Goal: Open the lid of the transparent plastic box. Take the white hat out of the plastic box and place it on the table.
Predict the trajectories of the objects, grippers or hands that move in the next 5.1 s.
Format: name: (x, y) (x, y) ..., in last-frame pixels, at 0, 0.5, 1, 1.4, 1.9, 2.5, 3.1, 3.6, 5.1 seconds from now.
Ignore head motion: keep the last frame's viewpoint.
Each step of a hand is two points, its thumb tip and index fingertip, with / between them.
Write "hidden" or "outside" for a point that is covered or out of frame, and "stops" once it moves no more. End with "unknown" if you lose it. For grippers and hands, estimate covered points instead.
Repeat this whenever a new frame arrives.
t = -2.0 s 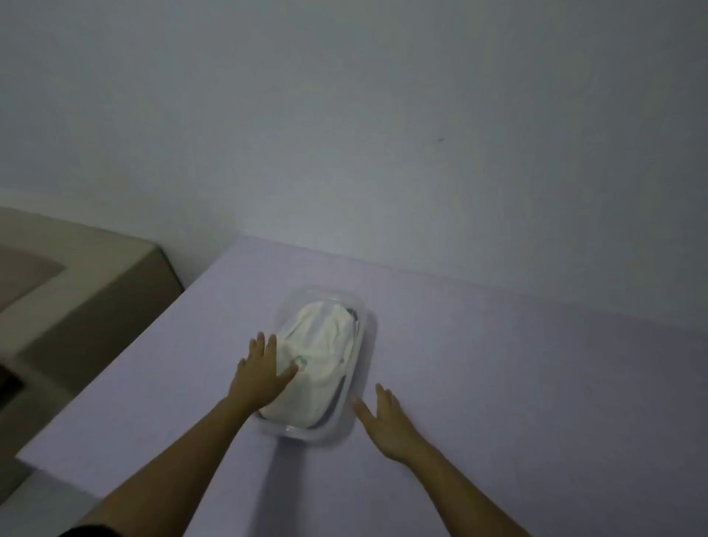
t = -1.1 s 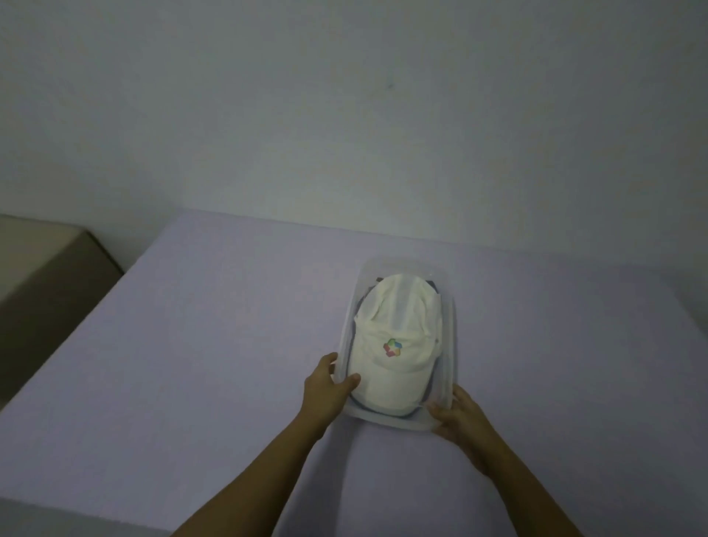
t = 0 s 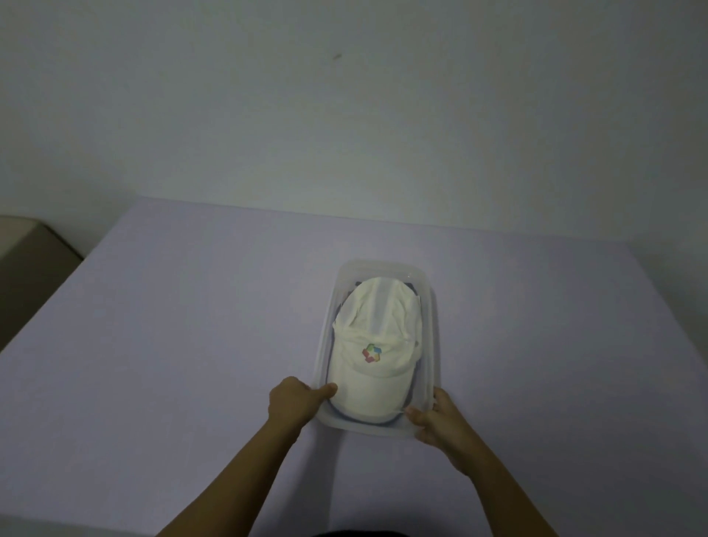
transparent plastic lid: (377, 345) (378, 346) (340, 310) (261, 328) (279, 347) stops
white cap with colorful logo: (375, 349) (375, 349) (375, 349) (375, 349) (375, 349) (375, 345) (379, 327) (387, 310) (426, 346)
left hand: (334, 382)/(312, 401) (337, 380)/(315, 398) (277, 352)/(273, 329) (196, 365)/(194, 347) (229, 385)/(220, 392) (327, 358)/(314, 338) (309, 342)/(315, 348) (334, 302)/(354, 313) (371, 297)/(391, 307)
right hand: (402, 407)/(414, 386) (405, 410)/(412, 387) (409, 409)/(429, 381) (410, 417)/(430, 380) (409, 420)/(429, 382) (380, 436)/(383, 363) (403, 388)/(388, 337) (405, 413)/(405, 335) (481, 313)/(473, 304)

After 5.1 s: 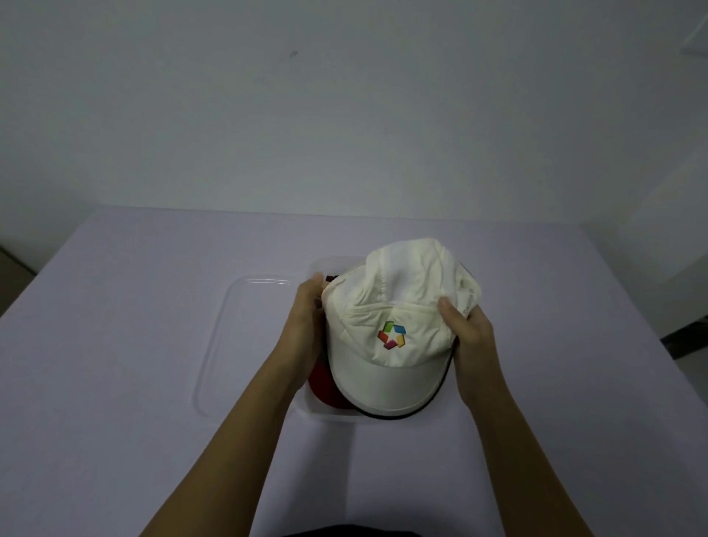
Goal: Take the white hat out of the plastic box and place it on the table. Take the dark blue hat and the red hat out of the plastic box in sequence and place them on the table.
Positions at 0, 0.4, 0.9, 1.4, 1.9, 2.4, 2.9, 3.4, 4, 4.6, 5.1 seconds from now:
white cap with colorful logo: (395, 327) (381, 340) (386, 326) (501, 312) (469, 322) (454, 283) (454, 277) stops
dark blue cap with maroon brim: (329, 382) (329, 382) (329, 382) (329, 382) (329, 382) (329, 382) (371, 321) (372, 307) (507, 354) (479, 384) (468, 385)
red cap with black patch: hidden hidden hidden hidden hidden hidden hidden (377, 338) (377, 338) (377, 338) (355, 341)
left hand: (339, 283)/(359, 292) (312, 289)/(322, 281) (315, 271)/(334, 271) (459, 277)/(453, 266) (466, 311)/(441, 297) (450, 279)/(427, 266) (337, 305)/(321, 313) (335, 274)/(337, 291) (499, 347)/(482, 327) (458, 363)/(439, 330) (361, 342)/(320, 329)
right hand: (445, 291)/(436, 283) (457, 303)/(438, 296) (442, 328)/(444, 326) (488, 360)/(552, 312) (483, 344)/(499, 322) (470, 309)/(485, 291) (388, 363)/(406, 331) (393, 339)/(420, 315) (513, 372)/(532, 342) (487, 381)/(508, 356) (386, 385)/(403, 337)

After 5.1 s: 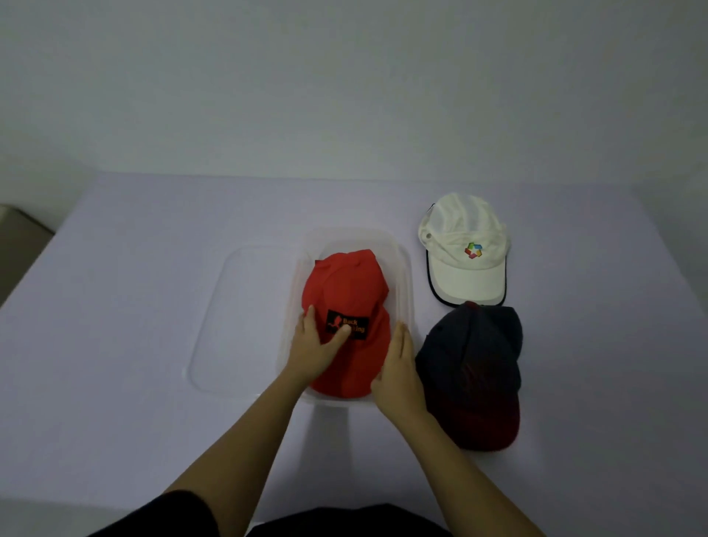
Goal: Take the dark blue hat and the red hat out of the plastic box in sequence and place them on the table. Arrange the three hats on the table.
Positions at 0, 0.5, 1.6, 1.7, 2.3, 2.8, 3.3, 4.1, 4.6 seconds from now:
dark blue cap with maroon brim: (472, 373) (472, 373) (472, 373) (472, 373) (472, 373) (473, 374) (465, 364) (503, 311) (514, 297)
red cap with black patch: (346, 322) (346, 321) (627, 289) (620, 309) (590, 303) stops
left hand: (352, 325)/(313, 307) (364, 334)/(331, 305) (624, 311)/(595, 263) (615, 321)/(587, 284) (580, 315)/(560, 293) (500, 397)/(484, 359) (488, 430)/(497, 374) (525, 378)/(546, 328) (487, 354)/(506, 307)
right hand: (378, 369)/(400, 320) (383, 377)/(401, 320) (629, 343)/(653, 320) (626, 358)/(643, 334) (602, 352)/(621, 335) (532, 437)/(530, 375) (508, 435)/(524, 382) (548, 361)/(552, 322) (560, 378)/(592, 306)

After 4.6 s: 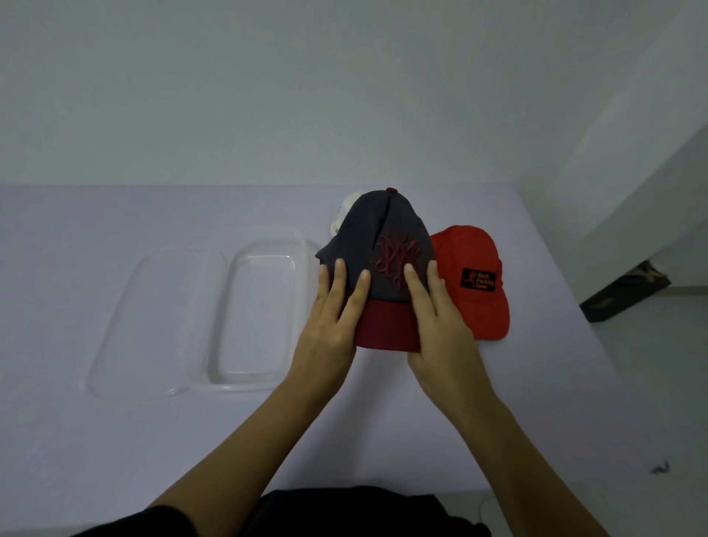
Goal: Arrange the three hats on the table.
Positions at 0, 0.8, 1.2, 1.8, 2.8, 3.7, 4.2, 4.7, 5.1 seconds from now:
dark blue cap with maroon brim: (383, 269) (364, 264) (378, 277) (378, 268) (374, 303) (387, 340) (381, 349) (383, 349) (384, 343)
left hand: (351, 316)/(357, 271) (343, 299)/(329, 253) (341, 303)/(349, 263) (343, 303)/(361, 265) (347, 219)/(369, 238) (378, 265)/(371, 293) (362, 286)/(363, 294) (351, 311)/(353, 320) (359, 299)/(361, 308)
right hand: (409, 329)/(419, 262) (386, 316)/(405, 250) (410, 311)/(424, 265) (404, 302)/(417, 261) (409, 334)/(399, 287) (401, 307)/(393, 293) (405, 315)/(409, 302) (410, 312)/(407, 326) (408, 310)/(403, 314)

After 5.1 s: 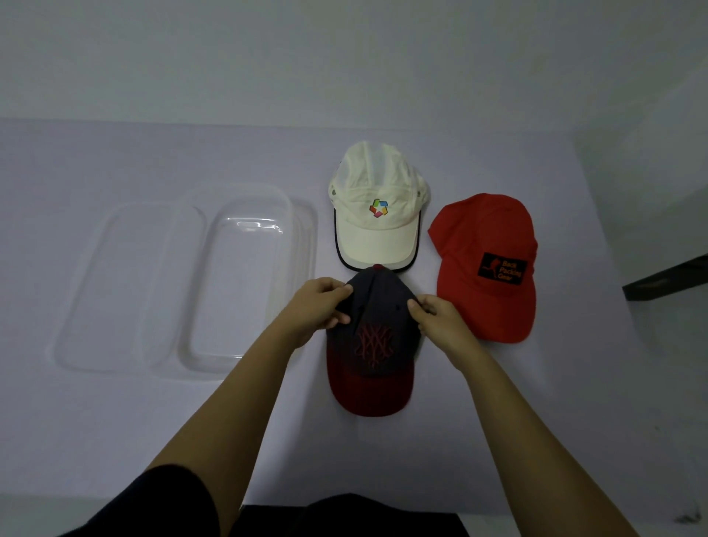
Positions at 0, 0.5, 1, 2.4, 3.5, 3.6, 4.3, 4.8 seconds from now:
dark blue cap with maroon brim: (373, 340) (371, 345) (368, 338) (358, 342) stops
red cap with black patch: (489, 266) (489, 266) (489, 266) (489, 266) (509, 283) (508, 282) (503, 267) (489, 277)
left hand: (347, 287)/(350, 295) (343, 277)/(333, 301) (332, 272)/(330, 294) (314, 260)/(315, 257) (458, 325)/(471, 272) (458, 317)/(465, 260) (468, 346)/(472, 277) (389, 275)/(379, 221)
right hand: (407, 302)/(400, 306) (407, 297)/(400, 314) (399, 295)/(401, 312) (448, 294)/(442, 278) (536, 336)/(566, 298) (536, 335)/(574, 297) (511, 329)/(541, 287) (520, 341)/(552, 288)

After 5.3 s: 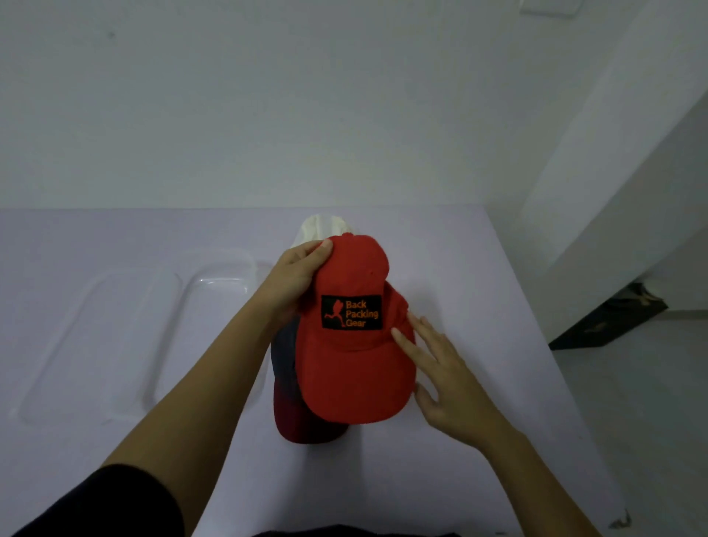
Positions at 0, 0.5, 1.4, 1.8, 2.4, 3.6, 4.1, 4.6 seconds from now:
red cap with black patch: (353, 326) (394, 344) (398, 354) (391, 356) (386, 361) (432, 371) (424, 366) (419, 368)
left hand: (332, 242)/(347, 246) (379, 248)/(394, 252) (387, 292)/(398, 295) (368, 268)/(358, 302) (347, 282)/(342, 312) (417, 300)/(422, 325) (380, 297)/(383, 312) (375, 322)/(383, 338)
right hand: (418, 380)/(395, 325) (400, 332)/(381, 289) (419, 277)/(414, 305) (413, 284)/(404, 316) (416, 276)/(401, 309) (449, 297)/(447, 331) (467, 319)/(455, 326) (453, 333)/(447, 346)

